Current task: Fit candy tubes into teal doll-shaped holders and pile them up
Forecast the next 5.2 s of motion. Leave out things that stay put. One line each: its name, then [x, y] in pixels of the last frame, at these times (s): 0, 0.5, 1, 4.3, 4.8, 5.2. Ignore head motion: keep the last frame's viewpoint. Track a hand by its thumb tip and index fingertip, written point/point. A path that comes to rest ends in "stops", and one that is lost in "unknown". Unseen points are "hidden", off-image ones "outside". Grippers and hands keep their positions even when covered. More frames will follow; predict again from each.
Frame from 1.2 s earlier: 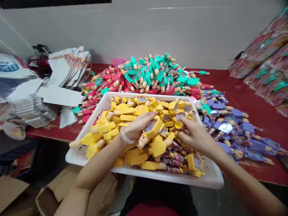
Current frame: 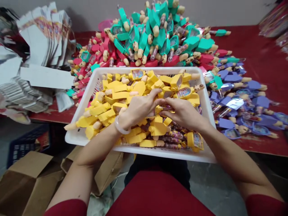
yellow doll-shaped holder: hidden [156, 80] [149, 90] hidden hidden hidden
left hand: [163, 100]/[159, 91] [149, 81]/[137, 68] [146, 78]/[151, 77] [170, 135]/[167, 128] unknown
right hand: [161, 111]/[159, 105] [167, 93]/[166, 100] unknown

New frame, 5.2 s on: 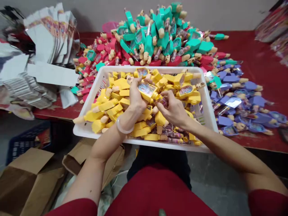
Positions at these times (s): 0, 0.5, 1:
yellow doll-shaped holder: [147, 91] [152, 94] [150, 89]
left hand: [141, 76]/[143, 77] [148, 81]/[150, 85] [146, 75]/[148, 80]
right hand: [158, 102]/[160, 93] [158, 105]/[160, 99] [161, 97]/[159, 104]

